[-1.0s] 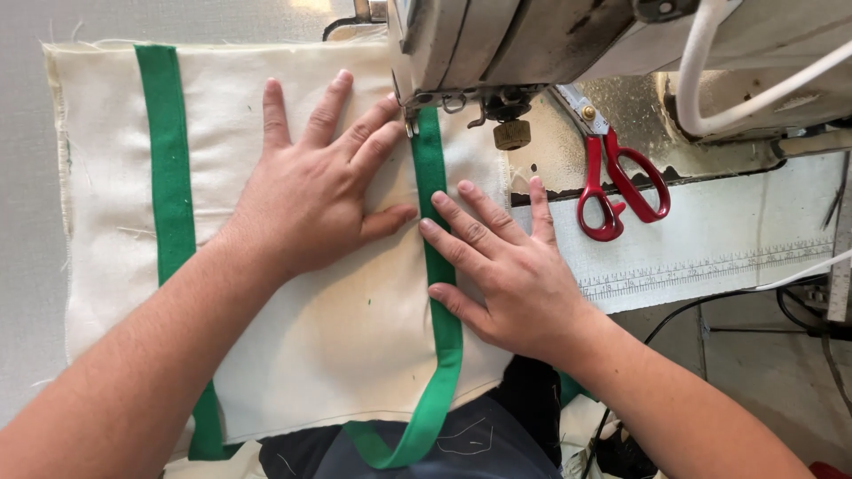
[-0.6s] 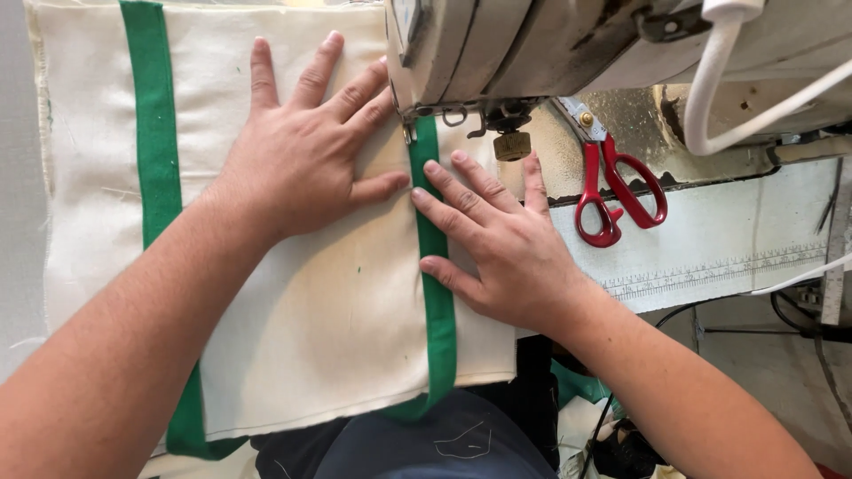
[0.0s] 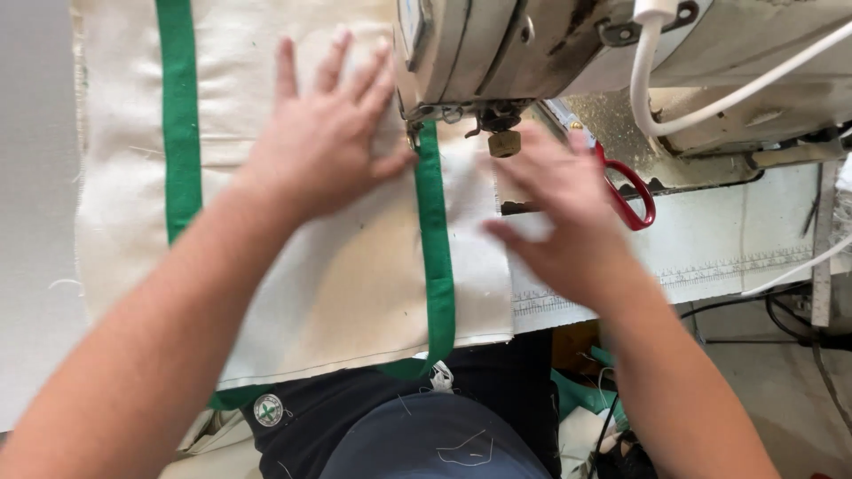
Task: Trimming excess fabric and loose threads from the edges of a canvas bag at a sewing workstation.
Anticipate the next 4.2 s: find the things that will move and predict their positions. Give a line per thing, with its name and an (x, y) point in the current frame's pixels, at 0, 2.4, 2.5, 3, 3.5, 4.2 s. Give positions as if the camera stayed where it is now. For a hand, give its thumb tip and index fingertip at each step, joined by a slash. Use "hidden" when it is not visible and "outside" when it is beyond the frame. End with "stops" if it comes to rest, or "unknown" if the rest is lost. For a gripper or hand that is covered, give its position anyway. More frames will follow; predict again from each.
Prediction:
cream canvas bag with green straps: (286, 180) (39, 147) (33, 139) (62, 109) (89, 196) (138, 260)
left hand: (428, 162)/(402, 78) (227, 152)/(152, 73) (204, 137)/(173, 88) (200, 146)/(187, 78) (221, 337)/(246, 265) (392, 347)/(357, 257)

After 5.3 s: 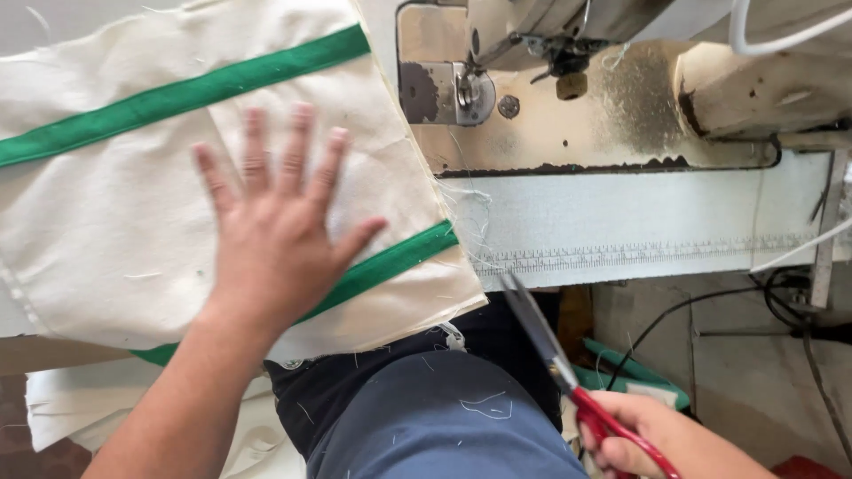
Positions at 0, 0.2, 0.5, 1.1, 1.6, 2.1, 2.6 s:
cream canvas bag with green straps: (233, 186) (241, 199) (234, 202) (239, 196) (244, 193) (248, 192) (182, 157)
red-handled scissors: (575, 390) (529, 366) (480, 326) (451, 278) (450, 278) (584, 284) (674, 210)
left hand: (384, 222)/(334, 126) (423, 255)/(384, 157) (423, 287)/(387, 185) (419, 286)/(380, 180) (418, 287)/(377, 183) (413, 287)/(378, 184) (348, 117)/(287, 36)
right hand: (580, 445)/(577, 447) (539, 414)/(529, 424) (482, 392)/(504, 390) (461, 353)/(494, 360) (461, 356)/(494, 366) (605, 327)/(569, 355) (638, 247)/(679, 273)

